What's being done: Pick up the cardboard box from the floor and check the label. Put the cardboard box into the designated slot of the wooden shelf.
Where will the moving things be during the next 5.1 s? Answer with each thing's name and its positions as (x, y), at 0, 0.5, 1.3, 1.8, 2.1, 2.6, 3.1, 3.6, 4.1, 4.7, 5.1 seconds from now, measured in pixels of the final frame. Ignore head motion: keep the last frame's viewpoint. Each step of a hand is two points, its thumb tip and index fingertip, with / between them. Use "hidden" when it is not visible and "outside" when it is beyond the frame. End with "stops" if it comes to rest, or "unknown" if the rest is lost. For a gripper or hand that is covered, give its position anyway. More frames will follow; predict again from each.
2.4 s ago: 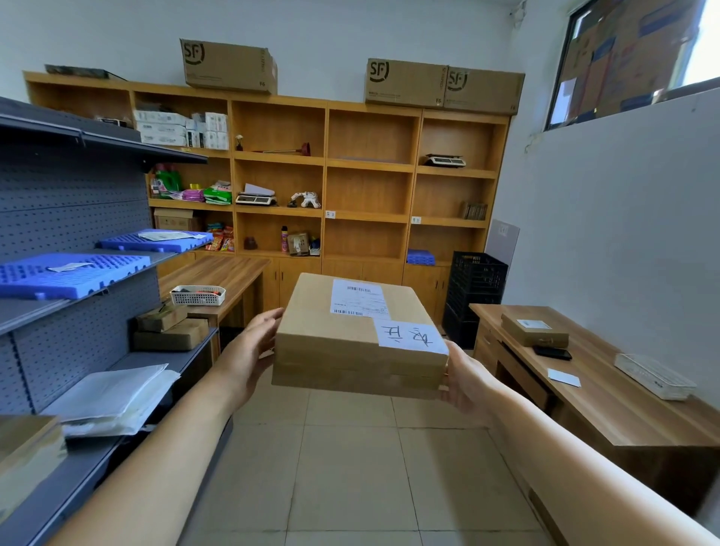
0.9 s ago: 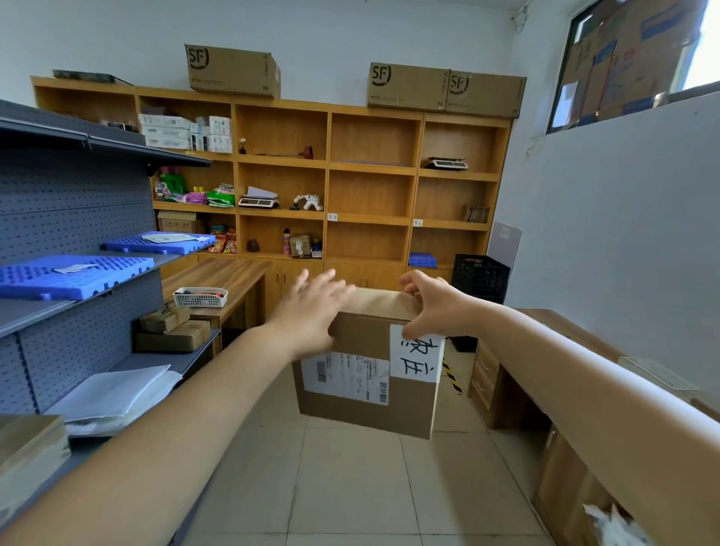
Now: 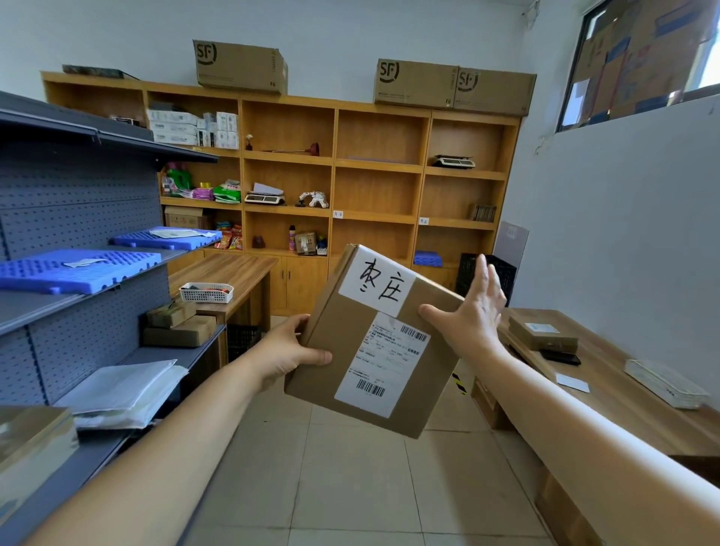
cardboard box labeled 枣庄: (377, 341) (352, 306) (386, 296) (411, 270) (405, 264) (392, 246) (400, 240) (397, 234) (383, 226) (391, 227) (402, 226)
left hand: (334, 357)/(316, 318) (305, 331)/(295, 321) (345, 315)/(337, 299) (388, 289)/(369, 273) (389, 287)/(371, 264) (378, 264)/(365, 244) (388, 254)/(377, 238) (389, 245)/(378, 233) (373, 234)/(366, 224) (382, 233)/(376, 225) (394, 232)/(388, 224)
right hand: (420, 303)/(481, 253) (395, 338)/(417, 312) (416, 324)/(444, 299) (434, 292)/(454, 272) (425, 284)/(440, 264) (408, 262)/(417, 247) (413, 253)/(420, 242) (409, 245)/(414, 235) (392, 236)/(397, 228) (399, 235)/(402, 229) (410, 233)/(413, 227)

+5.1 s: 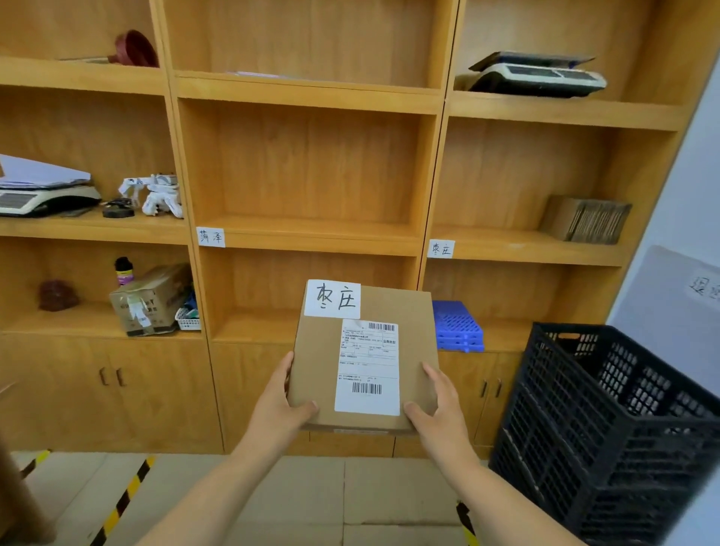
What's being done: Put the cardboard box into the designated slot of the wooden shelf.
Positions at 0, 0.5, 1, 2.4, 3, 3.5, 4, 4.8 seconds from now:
cardboard box labeled 枣庄: (364, 357) (426, 303) (478, 292) (475, 205) (462, 218) (460, 220) stops
left hand: (319, 405)/(294, 350) (390, 323)/(378, 290) (450, 307)/(445, 280) (463, 224)/(457, 205) (451, 220)/(456, 211) (447, 221)/(450, 213) (444, 226)/(447, 214) (455, 239)/(455, 227)
right hand: (407, 403)/(420, 361) (455, 330)/(467, 305) (505, 314)/(514, 292) (491, 223)/(498, 206) (481, 215)/(481, 211) (479, 213)/(478, 210) (477, 213)/(478, 210) (485, 235)/(483, 222)

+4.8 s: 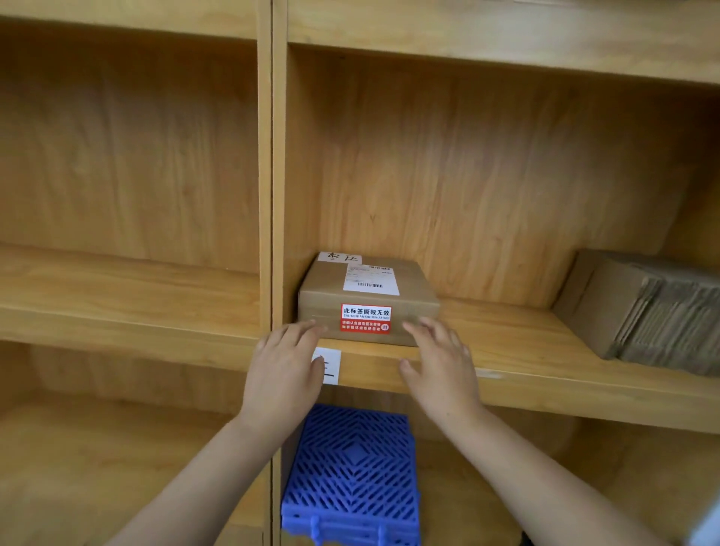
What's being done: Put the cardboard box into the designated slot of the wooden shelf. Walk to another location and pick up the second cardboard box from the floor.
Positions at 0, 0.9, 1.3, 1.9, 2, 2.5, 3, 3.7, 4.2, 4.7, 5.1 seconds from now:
left hand: (317, 365)/(323, 332) outside unknown
right hand: (402, 358)/(404, 320) outside unknown

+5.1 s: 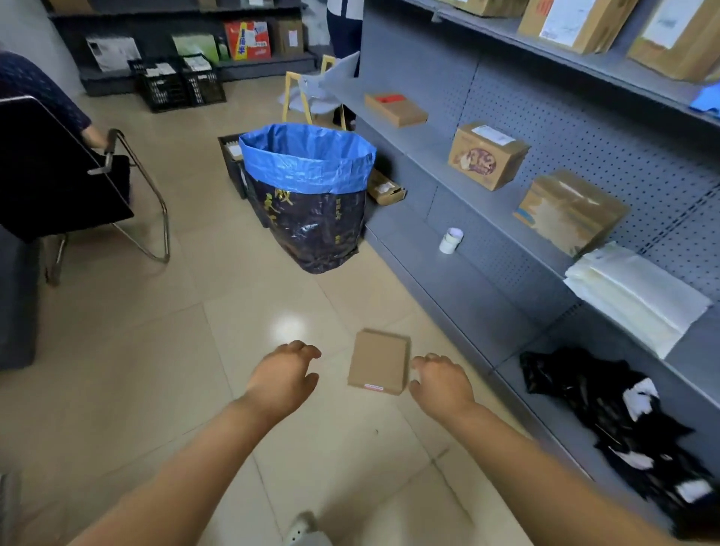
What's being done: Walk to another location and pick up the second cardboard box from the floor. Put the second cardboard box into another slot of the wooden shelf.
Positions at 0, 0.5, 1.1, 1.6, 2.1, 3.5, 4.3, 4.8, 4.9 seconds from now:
cardboard box labeled 菏泽: (378, 361) (378, 361) (378, 361) (378, 361) (378, 361) (415, 336) (501, 271) (582, 205) (595, 190)
left hand: (313, 366)/(318, 344) (343, 298)/(350, 288) (368, 264)/(375, 260) (366, 295)/(374, 290) (355, 339)/(360, 334) (402, 313)/(403, 303) (483, 231)/(487, 222) (535, 156)/(556, 140) (551, 132)/(566, 120)
right hand: (417, 379)/(413, 364) (408, 327)/(410, 318) (415, 302)/(416, 301) (397, 327)/(398, 326) (388, 358)/(391, 356) (428, 344)/(438, 344) (521, 286)/(533, 288) (618, 214)/(646, 223) (643, 192)/(660, 210)

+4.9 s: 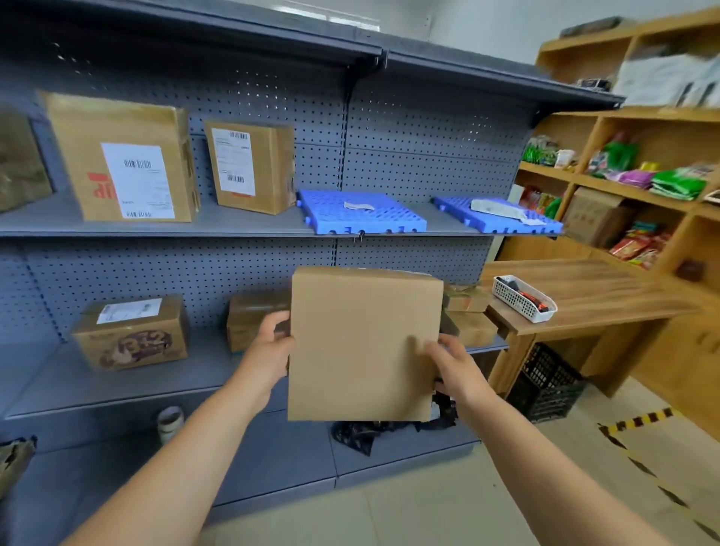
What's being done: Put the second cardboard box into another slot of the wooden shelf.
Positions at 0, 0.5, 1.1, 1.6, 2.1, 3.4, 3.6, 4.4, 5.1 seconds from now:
cardboard box labeled 菏泽: (364, 344) (354, 311) (366, 301) (370, 303) (364, 264) (392, 367) (387, 324) (480, 317) outside
left hand: (306, 336)/(298, 314) (255, 267)/(272, 276) (258, 228)/(289, 251) (292, 291)/(291, 250) (271, 311)/(271, 234) (345, 357)/(364, 257) (338, 332)/(334, 250) (400, 322)/(381, 294) outside
right hand: (422, 341)/(427, 337) (466, 309)/(432, 336) (475, 288)/(440, 305) (468, 319)/(442, 335) (431, 356)/(447, 303) (441, 316)/(413, 215) (446, 293)/(479, 171) (512, 404)/(654, 372) outside

